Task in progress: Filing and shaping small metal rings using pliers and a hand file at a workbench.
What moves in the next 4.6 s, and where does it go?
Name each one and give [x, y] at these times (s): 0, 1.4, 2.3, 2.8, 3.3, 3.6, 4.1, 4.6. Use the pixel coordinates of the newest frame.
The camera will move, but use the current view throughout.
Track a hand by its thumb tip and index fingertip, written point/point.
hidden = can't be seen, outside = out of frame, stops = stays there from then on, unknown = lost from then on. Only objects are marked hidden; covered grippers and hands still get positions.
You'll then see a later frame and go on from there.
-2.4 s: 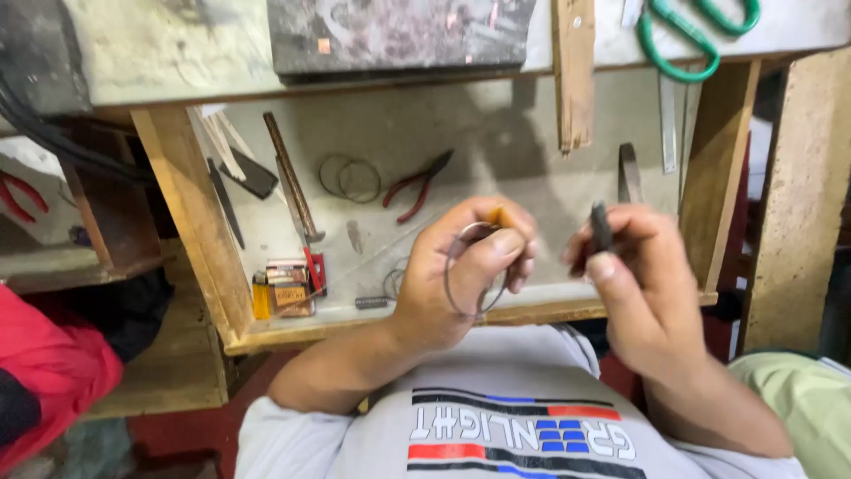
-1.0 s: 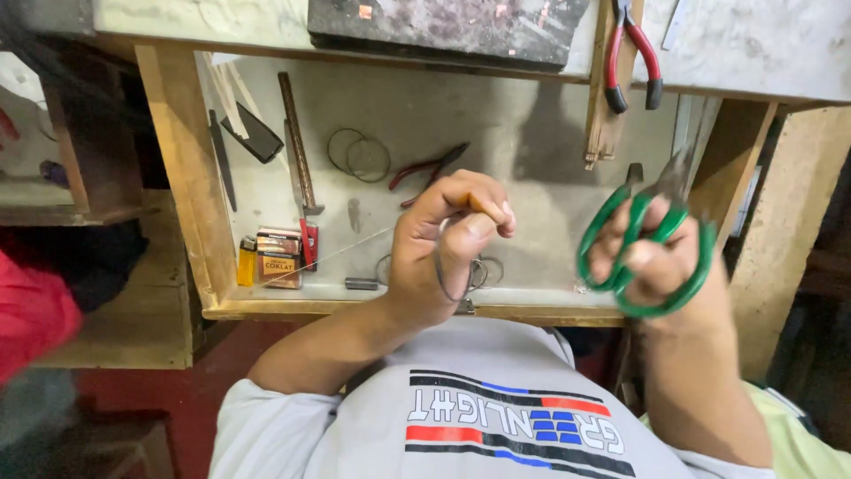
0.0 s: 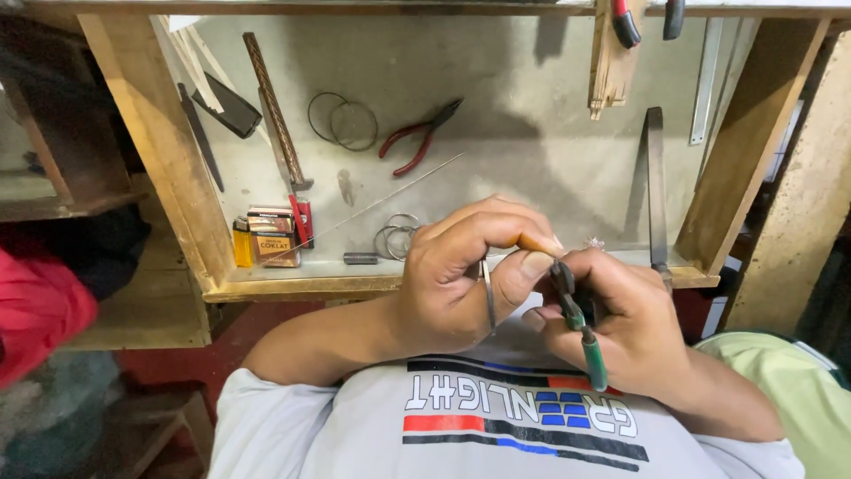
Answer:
green-handled shears: [577, 319] [578, 298] [573, 292] [562, 281] [560, 285] [562, 287] [570, 296] [575, 294]
thin metal ring: [488, 293] [488, 276] [495, 278] [492, 273] [490, 276] [492, 280] [488, 286] [491, 289]
left hand: [537, 254]/[549, 243] [540, 238]/[551, 227] [539, 229]/[550, 227] [532, 223]/[540, 219] [532, 227]/[540, 219] [530, 230]/[543, 225] [539, 232]/[547, 229] [547, 232]/[555, 233]
right hand: [541, 314]/[555, 299] [533, 299]/[551, 278] [545, 284]/[551, 274] [536, 274]/[546, 257] [527, 273]/[541, 264] [527, 275]/[554, 283] [530, 287]/[543, 290] [535, 283]/[559, 291]

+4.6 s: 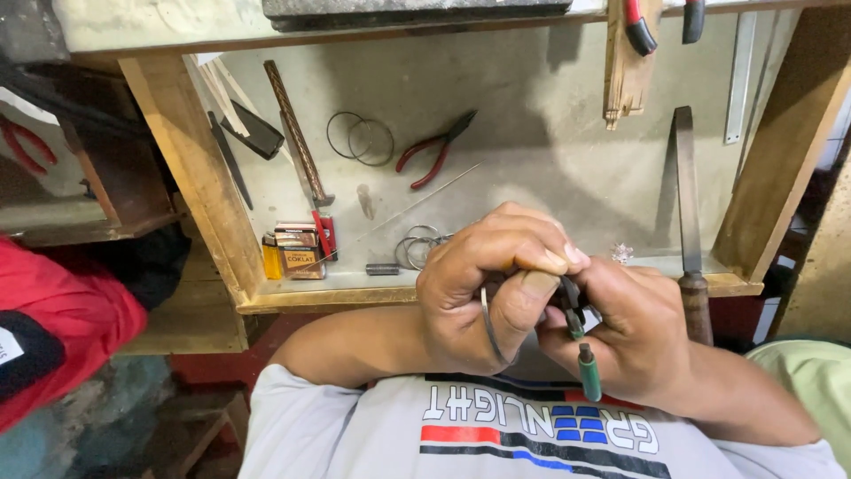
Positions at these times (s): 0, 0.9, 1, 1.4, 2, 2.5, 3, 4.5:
green-handled shears: [577, 330] [583, 334] [584, 337] [584, 340] [585, 347] [687, 316] [672, 314] [592, 371]
thin metal ring: [493, 321] [491, 313] [491, 316] [491, 315] [480, 335] [486, 353] [479, 380] [469, 366]
left hand: [550, 262]/[557, 265] [553, 273]/[563, 276] [554, 276]/[560, 277] [555, 274]/[564, 277] [542, 295]/[553, 293] [562, 315]/[570, 310] [574, 369]/[578, 333] [553, 334]/[566, 330]
right hand: [551, 302]/[575, 311] [558, 307]/[559, 315] [557, 310]/[559, 321] [553, 316]/[569, 316] [560, 325]/[570, 306] [603, 329]/[616, 284] [603, 356]/[607, 288] [538, 384]/[560, 326]

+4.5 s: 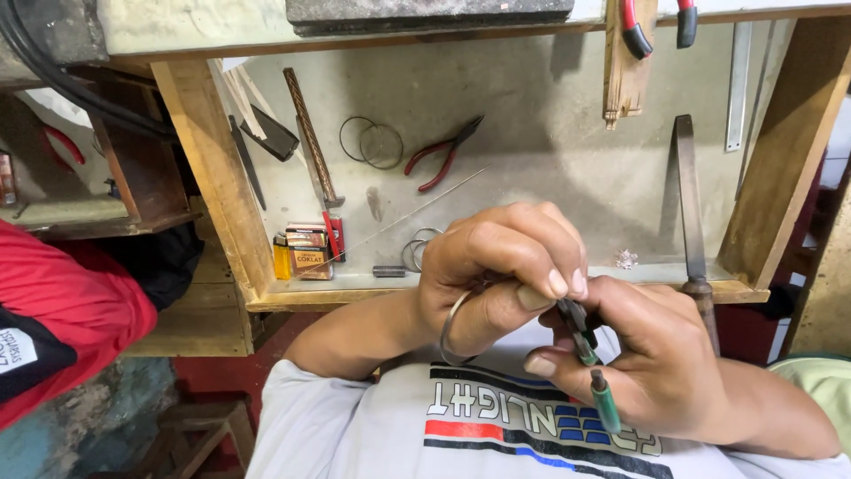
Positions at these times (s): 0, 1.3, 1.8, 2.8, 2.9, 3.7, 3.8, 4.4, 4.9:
green-handled shears: [588, 353] [600, 356] [597, 350] [629, 295] [635, 271] [705, 163] [719, 141] [796, 22] [796, 22]
thin metal ring: [463, 323] [465, 323] [469, 322] [479, 295] [478, 294] [455, 264] [447, 268] [456, 285] [462, 303]
left hand: [542, 292]/[555, 289] [529, 315]/[566, 297] [542, 303]/[564, 292] [537, 270]/[552, 274] [536, 271]/[550, 271] [526, 222]/[526, 206] [533, 226]/[532, 204] [557, 255]/[528, 227] [555, 271]/[524, 240]
right hand: [535, 366]/[556, 309] [547, 350]/[576, 317] [551, 334]/[593, 326] [584, 295]/[610, 266] [599, 281]/[630, 248] unknown

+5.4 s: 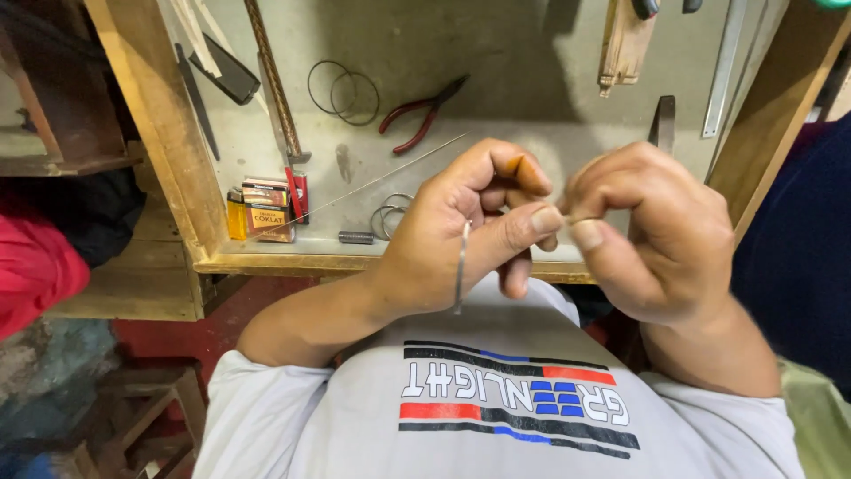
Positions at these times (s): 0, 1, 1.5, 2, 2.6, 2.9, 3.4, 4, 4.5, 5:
thin metal ring: [461, 266] [534, 231] [511, 285] [509, 317] [515, 324] [531, 336] [550, 349] [533, 345] [546, 338] [530, 321]
tiny brass piece: [565, 218] [548, 280] [553, 270] [560, 258] [559, 258] [559, 257] [553, 253] [558, 259] [552, 252] [553, 242]
left hand: [551, 217]/[538, 192] [500, 215]/[523, 192] [517, 244]/[547, 232] [531, 280]/[542, 262] [532, 283]/[541, 267] [527, 296]/[543, 276] [535, 294]/[532, 294] [529, 292]/[533, 275] [527, 290]/[529, 283] [516, 268]/[529, 259]
right hand: [577, 215]/[581, 219] [566, 279]/[569, 275] [588, 286]/[587, 288] [591, 259]/[591, 250] [592, 257]/[590, 248] [586, 265]/[594, 247] [579, 267]/[589, 249] [583, 276]/[596, 247] [575, 268]/[589, 244] [585, 257]/[591, 232]

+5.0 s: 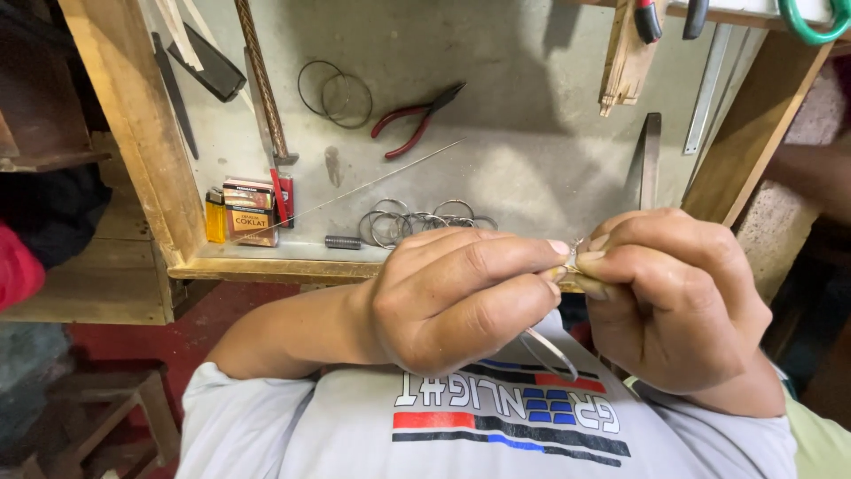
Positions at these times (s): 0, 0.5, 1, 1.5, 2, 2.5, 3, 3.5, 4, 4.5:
red pliers with black handle tips: [670, 16] [670, 16] [670, 16] [670, 16] outside [687, 257] [789, 313] [744, 283] [667, 301] [635, 311]
thin metal ring: [548, 350] [534, 325] [487, 266] [478, 288] [473, 279] [486, 287] [503, 321] [507, 348] [514, 349] [523, 357]
left hand: [534, 296]/[545, 285] [544, 273]/[548, 246] [528, 236]/[546, 217] [510, 252]/[507, 241] [505, 239]/[499, 229] [540, 266]/[521, 248] [558, 317]/[527, 296] [563, 342]/[528, 321] [550, 340]/[532, 317] [545, 333]/[522, 323]
right hand: [600, 285]/[603, 257] [599, 273]/[612, 238] [654, 178]/[658, 166] [641, 61]/[709, 10] [643, 1]/outside [655, 227]/[664, 208] [682, 224]/[699, 241] [658, 277]/[650, 233] [649, 268]/[654, 232] [665, 276]/[634, 241]

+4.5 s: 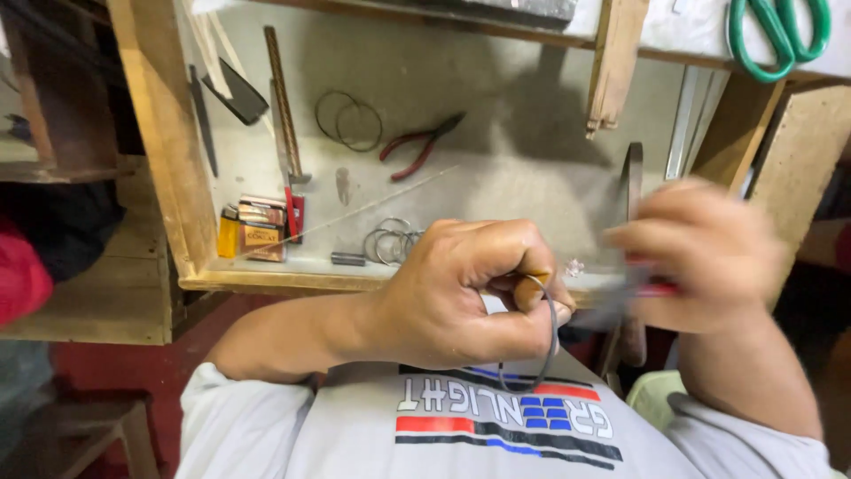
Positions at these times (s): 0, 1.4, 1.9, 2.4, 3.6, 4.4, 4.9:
red pliers with black handle tips: [628, 287] [614, 294] [619, 297] [619, 288] [659, 362] [667, 305] [769, 80]
thin metal ring: [531, 333] [540, 336] [542, 341] [536, 331] [576, 322] [576, 260] [573, 251]
left hand: [549, 313]/[530, 299] [578, 321]/[546, 312] [578, 322]/[552, 312] [575, 306]/[543, 300] [572, 280]/[579, 243] [561, 292]/[583, 279] [549, 272]/[551, 248]
right hand: [654, 273]/[625, 245] [629, 298]/[624, 242] [633, 285]/[619, 246] [631, 266]/[615, 242] [583, 341]/[597, 337] [636, 309]/[622, 279] [743, 99]/[760, 55]

